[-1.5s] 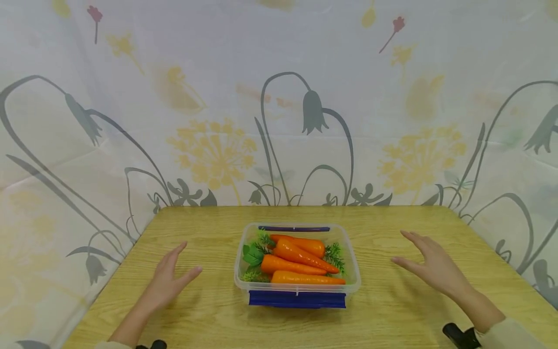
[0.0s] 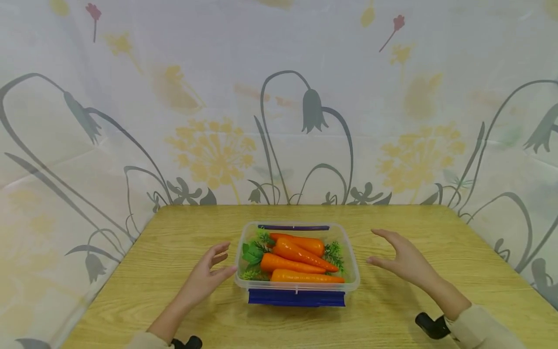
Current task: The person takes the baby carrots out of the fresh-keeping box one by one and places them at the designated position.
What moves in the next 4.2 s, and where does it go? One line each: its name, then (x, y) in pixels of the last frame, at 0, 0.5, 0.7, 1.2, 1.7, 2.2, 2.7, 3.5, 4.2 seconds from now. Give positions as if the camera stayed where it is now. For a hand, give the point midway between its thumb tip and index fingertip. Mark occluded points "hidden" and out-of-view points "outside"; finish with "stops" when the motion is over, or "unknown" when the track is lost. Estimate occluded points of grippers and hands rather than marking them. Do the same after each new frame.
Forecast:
right hand: (371, 243) (365, 238) (363, 238) (355, 236) (346, 231) (332, 229) (317, 230) (294, 248) (290, 250)

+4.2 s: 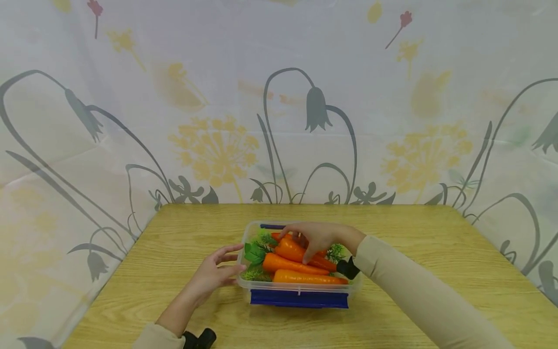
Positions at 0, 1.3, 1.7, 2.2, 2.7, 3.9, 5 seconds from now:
glossy orange carrot with feathery green top: (302, 255) (320, 244) (334, 237) (352, 234) (362, 239) (368, 253) (364, 262)
right hand: (292, 250) (310, 230) (325, 221) (348, 214) (358, 217) (364, 234) (362, 232)

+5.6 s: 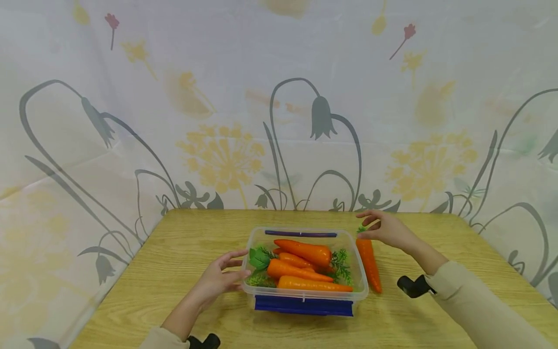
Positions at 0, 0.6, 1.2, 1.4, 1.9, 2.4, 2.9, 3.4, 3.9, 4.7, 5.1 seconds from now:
thick orange carrot with feathery green top: (308, 252) (308, 252) (308, 252) (308, 252) (308, 252) (306, 254) (309, 239) (319, 222) (338, 214) (368, 219) (377, 232)
right hand: (357, 225) (338, 224) (320, 231) (314, 236) (307, 250) (310, 252) (312, 239) (322, 225) (339, 216) (369, 219) (378, 229)

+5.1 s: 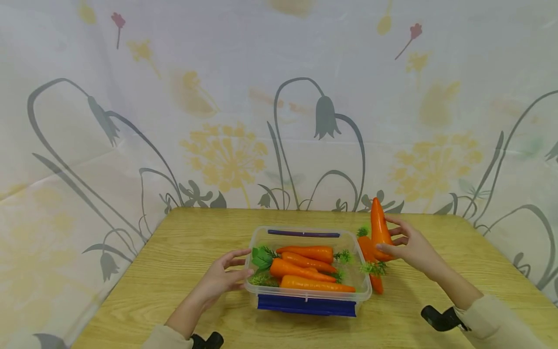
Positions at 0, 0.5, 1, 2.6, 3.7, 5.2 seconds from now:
thick orange carrot with feathery green top: (381, 233) (388, 248) (383, 260) (388, 252) stops
right hand: (381, 230) (388, 244) (384, 258) (376, 234) (345, 229) (311, 253)

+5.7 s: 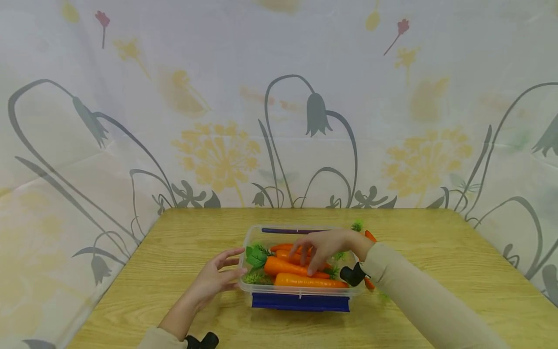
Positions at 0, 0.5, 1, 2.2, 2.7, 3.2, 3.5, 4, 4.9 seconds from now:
long orange carrot with broad green leaves: (289, 269) (291, 267) (303, 269) (330, 238) (339, 231) (353, 230) (363, 234) (377, 244) (393, 251)
right hand: (299, 265) (298, 263) (306, 263) (333, 235) (343, 228) (356, 227) (365, 230) (380, 238) (398, 249)

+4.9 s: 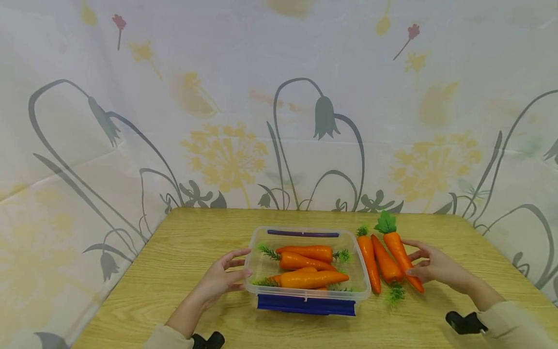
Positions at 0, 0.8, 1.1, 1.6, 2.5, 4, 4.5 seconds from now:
right hand: (404, 254) (400, 262) (402, 256) (391, 247) (365, 238) (318, 244) (310, 268)

